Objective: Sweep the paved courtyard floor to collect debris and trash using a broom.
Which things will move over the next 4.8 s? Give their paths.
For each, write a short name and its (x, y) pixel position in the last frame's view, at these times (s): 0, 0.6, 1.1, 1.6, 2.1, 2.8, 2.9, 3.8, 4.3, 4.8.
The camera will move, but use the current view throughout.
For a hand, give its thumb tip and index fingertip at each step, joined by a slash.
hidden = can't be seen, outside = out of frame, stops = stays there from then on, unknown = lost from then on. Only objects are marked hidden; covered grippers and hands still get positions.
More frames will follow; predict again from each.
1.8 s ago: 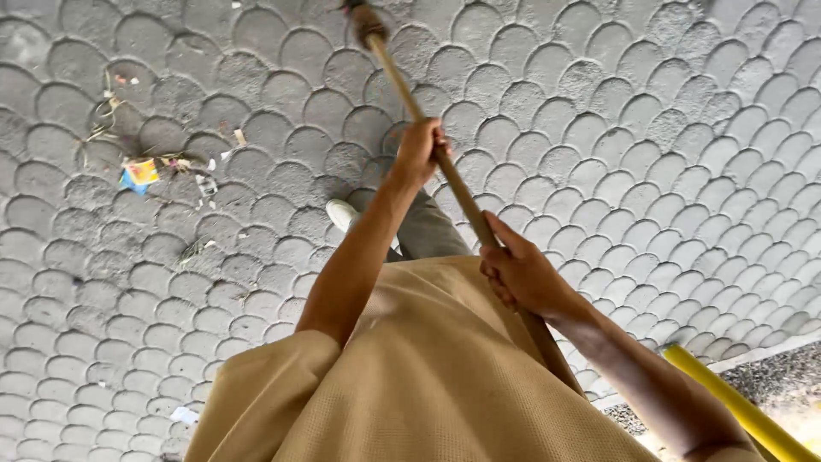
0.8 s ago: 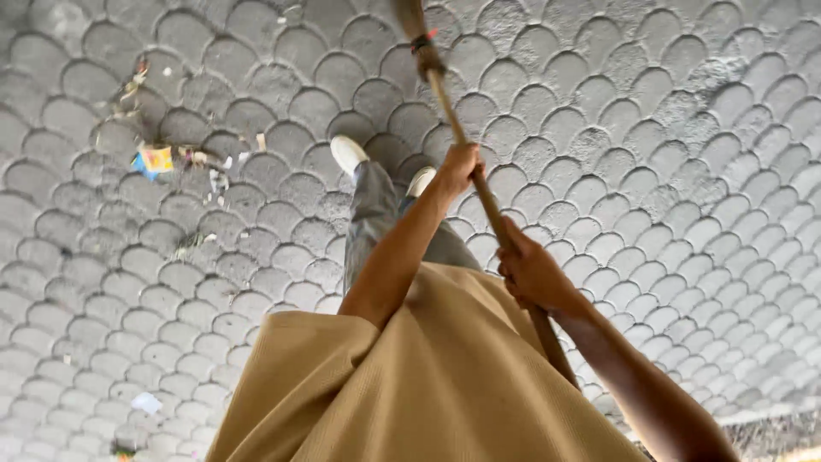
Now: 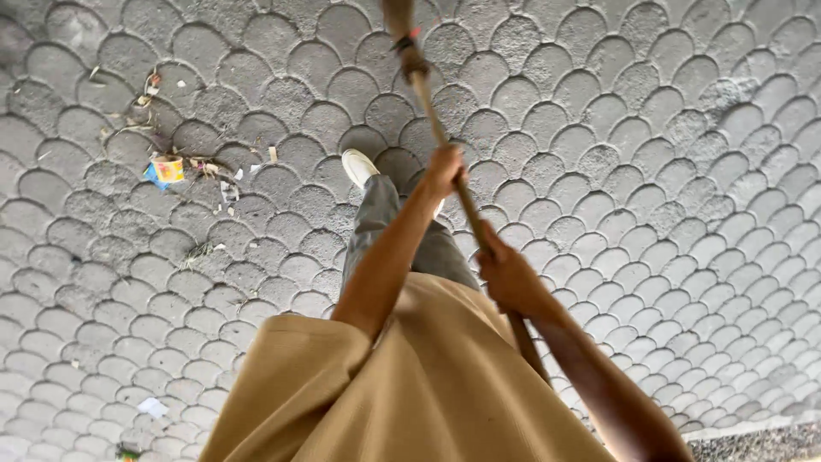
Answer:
stick broom with wooden handle: (452, 167) (495, 198) (351, 176) (480, 112) outside (394, 13) outside outside outside outside
left hand: (460, 148)/(462, 156) (501, 191)/(499, 188) (349, 163)/(360, 169) (490, 107)/(487, 106) (495, 12)/(496, 26) (391, 34)/(394, 48) outside outside outside/(372, 4) (249, 5)/(254, 6)
right hand: (484, 257)/(481, 221) (521, 307)/(524, 271) (412, 267)/(407, 242) (518, 172)/(507, 174) (613, 81)/(590, 41) (519, 25)/outside outside outside outside (192, 10)/outside

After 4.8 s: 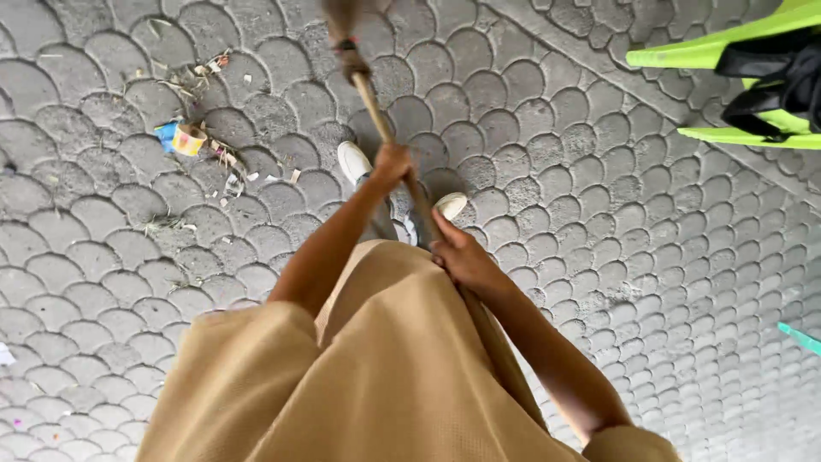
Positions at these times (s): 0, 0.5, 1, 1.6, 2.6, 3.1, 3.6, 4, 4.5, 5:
stick broom with wooden handle: (400, 162) (469, 133) (376, 107) (273, 100) outside outside outside outside outside outside
left hand: (407, 158)/(410, 162) (478, 116)/(481, 126) (388, 99)/(391, 112) (287, 89)/(295, 107) outside outside outside outside outside outside
right hand: (435, 249)/(434, 214) (481, 215)/(491, 180) (412, 201)/(413, 165) (337, 163)/(327, 131) outside outside outside outside outside outside

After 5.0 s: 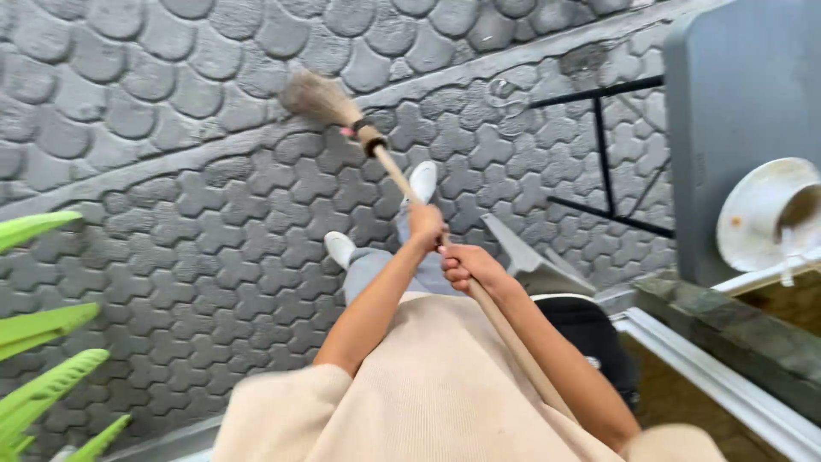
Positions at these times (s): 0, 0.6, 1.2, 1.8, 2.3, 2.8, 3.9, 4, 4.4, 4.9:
stick broom with wooden handle: (426, 216) (396, 225) (391, 233) (501, 167) (372, 175) (415, 91) (291, 75) (361, 49) (310, 14) outside
left hand: (429, 211)/(433, 213) (388, 218)/(381, 223) (401, 221)/(392, 221) (509, 174)/(499, 173) (371, 168)/(377, 175) (434, 102)/(438, 108) (309, 87)/(315, 91) (389, 76)/(391, 81) (340, 31)/(343, 39) outside
right hand: (443, 254)/(447, 254) (433, 250)/(433, 250) (415, 278)/(418, 276) (520, 219)/(526, 218) (401, 197)/(404, 195) (444, 142)/(446, 135) (301, 87)/(305, 85) (365, 64)/(362, 57) (322, 37)/(325, 31) outside

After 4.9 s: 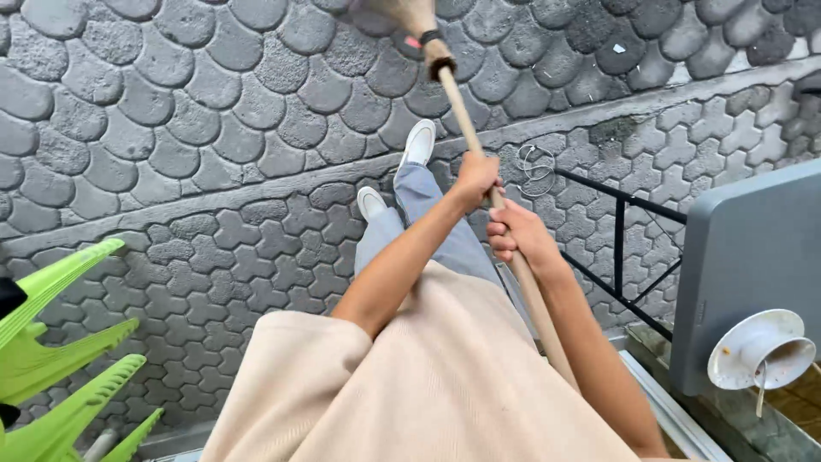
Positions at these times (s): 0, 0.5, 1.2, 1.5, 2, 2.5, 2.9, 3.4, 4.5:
stick broom with wooden handle: (478, 158) (374, 152) (532, 101) (359, 97) (517, 65) (360, 62) (445, 6) (359, 2) outside
left hand: (494, 164)/(493, 167) (382, 146)/(388, 152) (475, 84)/(480, 102) (364, 81)/(362, 90) (536, 71)/(531, 74) (384, 80)/(385, 87) (470, 24)/(473, 41) (381, 30)/(385, 36) outside
right hand: (494, 215)/(489, 201) (404, 189)/(395, 175) (561, 168)/(525, 154) (406, 142)/(398, 139) (542, 121)/(531, 110) (393, 88)/(386, 81) (461, 58)/(457, 36) (373, 13)/(374, 6) outside

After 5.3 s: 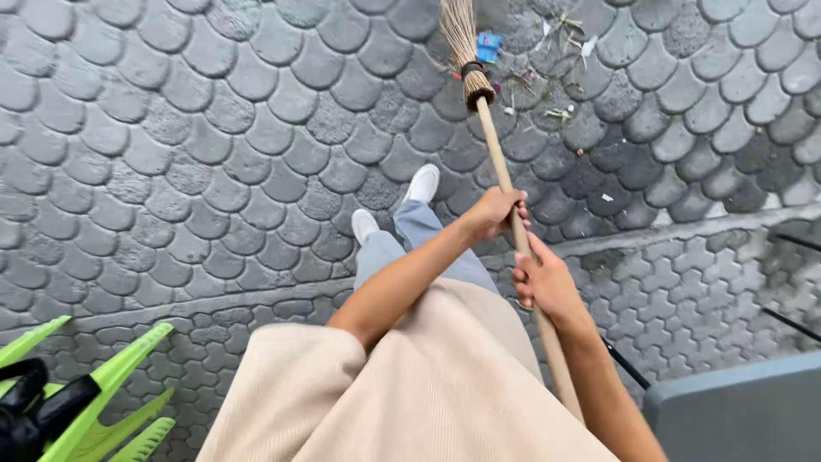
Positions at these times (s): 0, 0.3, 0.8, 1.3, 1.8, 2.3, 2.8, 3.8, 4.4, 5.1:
stick broom with wooden handle: (507, 190) (404, 170) (436, 140) (272, 106) (353, 78) (309, 85) (280, 26) outside outside outside
yellow paper cup: hidden outside (684, 54) stops
left hand: (522, 194)/(522, 201) (417, 163)/(416, 170) (460, 154)/(460, 155) (298, 113)/(304, 121) (395, 105)/(398, 114) (337, 102)/(340, 103) (320, 50)/(322, 57) outside/(311, 16) outside outside
right hand: (519, 257)/(527, 231) (440, 221)/(440, 228) (450, 185)/(448, 175) (281, 139)/(286, 124) (329, 125)/(341, 108) (303, 115)/(309, 105) (270, 59)/(280, 41) outside outside outside

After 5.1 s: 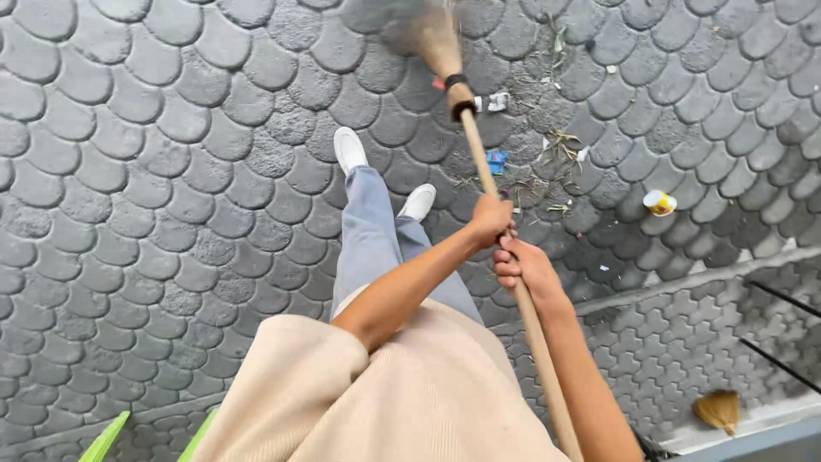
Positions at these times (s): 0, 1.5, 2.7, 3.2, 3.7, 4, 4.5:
stick broom with wooden handle: (493, 199) (433, 116) (471, 46) (345, 82) outside (369, 48) (254, 94)
left hand: (508, 208)/(512, 217) (458, 140)/(458, 144) (498, 74)/(501, 82) (372, 96)/(354, 98) outside (353, 134)/(369, 147) (276, 74)/(293, 113)
right hand: (501, 241)/(500, 244) (431, 136)/(432, 141) (476, 80)/(475, 84) (363, 120)/(358, 119) (450, 26)/(449, 27) (370, 84)/(375, 89) (219, 156)/(238, 165)

